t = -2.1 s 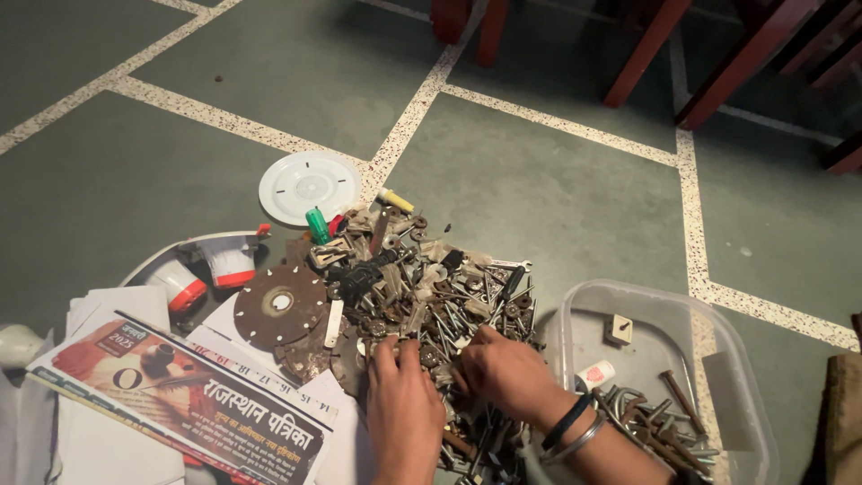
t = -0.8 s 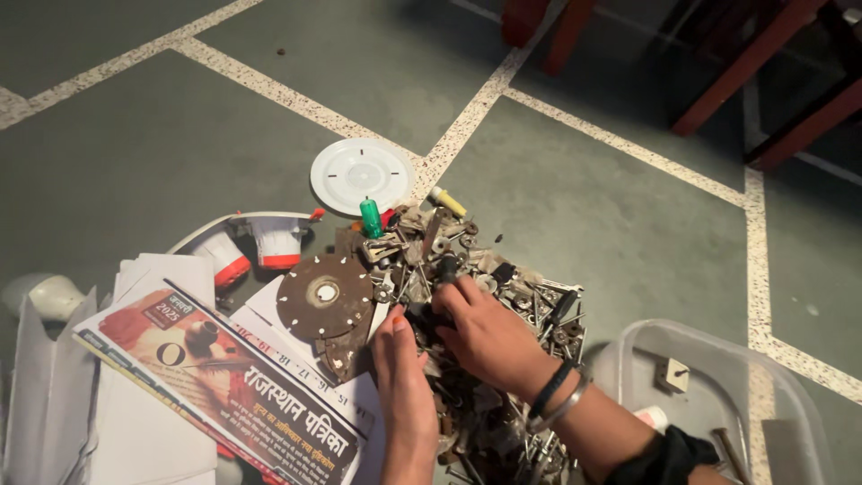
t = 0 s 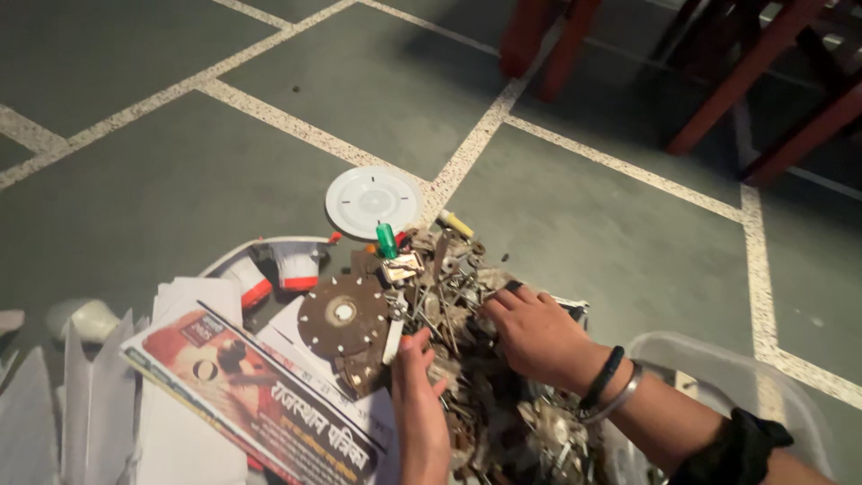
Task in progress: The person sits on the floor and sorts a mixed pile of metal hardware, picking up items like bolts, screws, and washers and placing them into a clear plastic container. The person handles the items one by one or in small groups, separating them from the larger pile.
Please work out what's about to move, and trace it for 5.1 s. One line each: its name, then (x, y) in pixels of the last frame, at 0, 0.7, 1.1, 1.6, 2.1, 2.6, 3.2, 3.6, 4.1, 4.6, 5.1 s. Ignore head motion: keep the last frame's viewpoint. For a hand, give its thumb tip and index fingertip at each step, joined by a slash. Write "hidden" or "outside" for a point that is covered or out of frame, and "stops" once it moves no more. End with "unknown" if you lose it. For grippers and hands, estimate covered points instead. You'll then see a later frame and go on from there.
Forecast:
long dark bolt: hidden hidden (495, 423) (582, 472) outside outside hidden hidden hidden hidden hidden
left hand: (403, 340)/(422, 331) (399, 334)/(425, 327) (462, 378)/(464, 379) (556, 477)/(545, 451) outside outside outside/(560, 466) outside/(551, 474) outside outside outside
right hand: (504, 338)/(487, 312) (496, 338)/(478, 316) (548, 449)/(532, 423) outside/(619, 470) outside outside outside outside outside outside outside

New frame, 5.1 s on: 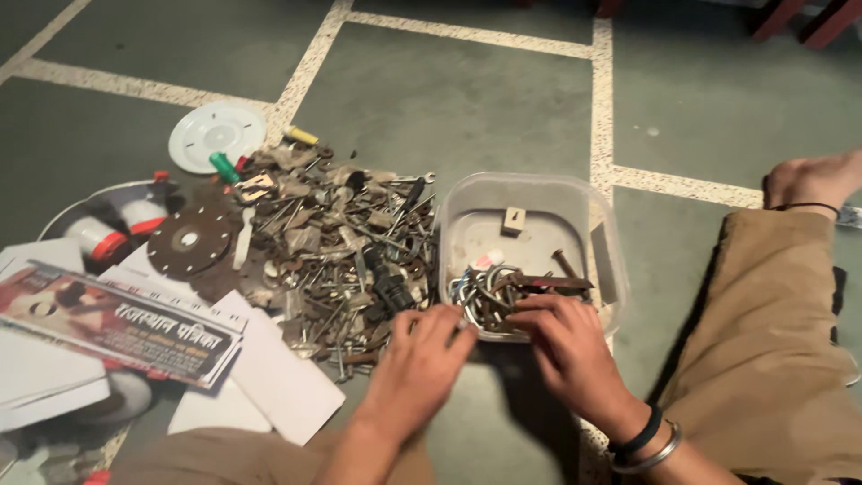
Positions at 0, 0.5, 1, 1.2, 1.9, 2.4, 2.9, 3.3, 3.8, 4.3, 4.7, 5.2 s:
black plastic fitting: (388, 283) (388, 283) (388, 283) (388, 283) (388, 283) (398, 272) (581, 247) (556, 243) (568, 250) stops
left hand: (453, 352)/(469, 325) (381, 406)/(375, 368) (379, 378)/(383, 367) (384, 368)/(384, 352) (369, 335)/(360, 310) (377, 316)/(377, 300) (495, 307)/(465, 262) (492, 294)/(444, 245) (490, 312)/(458, 262) (335, 349)/(303, 297) (351, 352)/(321, 306) (338, 318)/(335, 307)
right hand: (534, 342)/(514, 319) (441, 406)/(411, 370) (415, 388)/(399, 356) (404, 385)/(393, 347) (402, 331)/(392, 290) (384, 290)/(396, 254) (592, 253)/(596, 228) (580, 255)/(580, 234) (523, 316)/(508, 292) (399, 381)/(377, 330) (364, 340)/(361, 278) (386, 337)/(375, 296)

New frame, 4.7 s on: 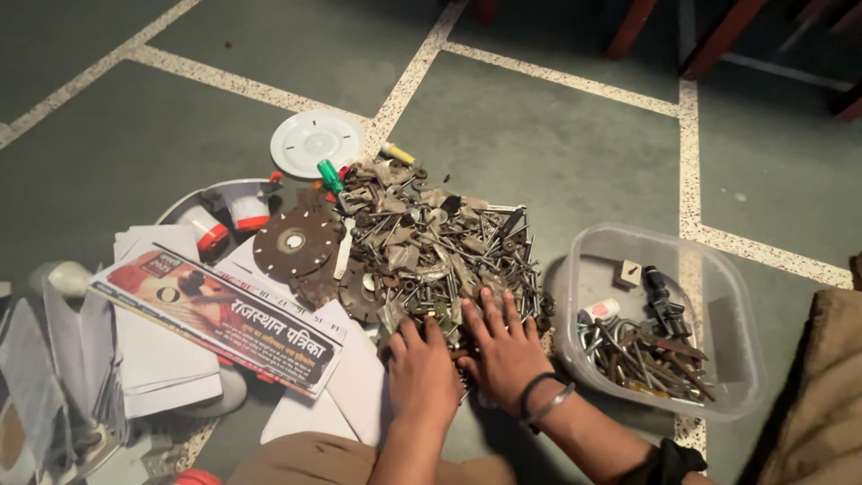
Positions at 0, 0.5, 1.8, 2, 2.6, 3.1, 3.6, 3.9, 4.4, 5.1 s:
small bunch of screws: hidden hidden hidden hidden hidden (458, 290) (434, 310) (436, 307) (432, 309) (444, 315)
left hand: (453, 372)/(426, 322) (445, 337)/(442, 326) (438, 347)/(409, 291) (436, 351)/(424, 302) (441, 333)/(447, 304) (445, 310)/(442, 304) (419, 291)/(435, 295) (420, 290)/(433, 289) (412, 281)/(424, 284) (433, 298)/(425, 292)
right hand: (464, 363)/(467, 300) (486, 362)/(477, 319) (495, 309)/(494, 300) (475, 290)/(476, 270) (456, 297)/(452, 283) (469, 299)/(472, 290) (470, 285)/(464, 271) (474, 274)/(466, 261) (444, 266)/(465, 245) (472, 309)/(465, 298)

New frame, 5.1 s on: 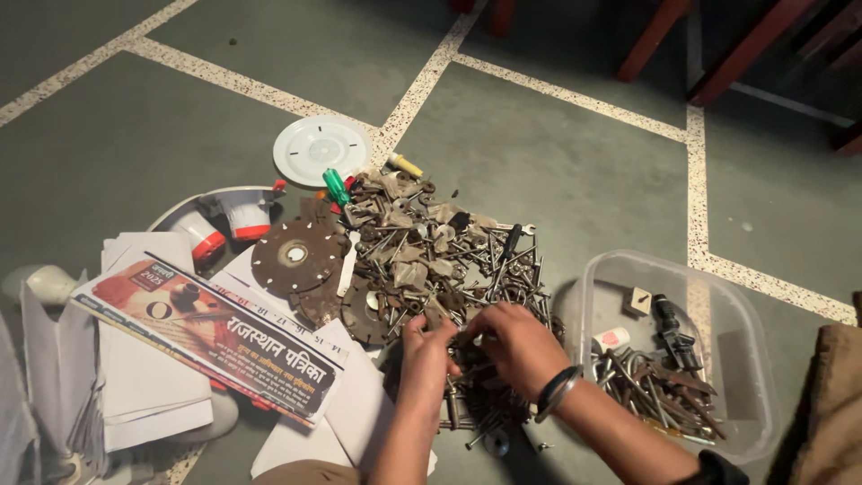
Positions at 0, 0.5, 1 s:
small bunch of screws: (451, 344) (464, 361) (469, 366)
left hand: (441, 326)/(432, 317) (452, 338)/(474, 337) (473, 347)/(483, 355)
right hand: (484, 341)/(477, 330) (497, 322)/(490, 300) (490, 357)/(482, 328)

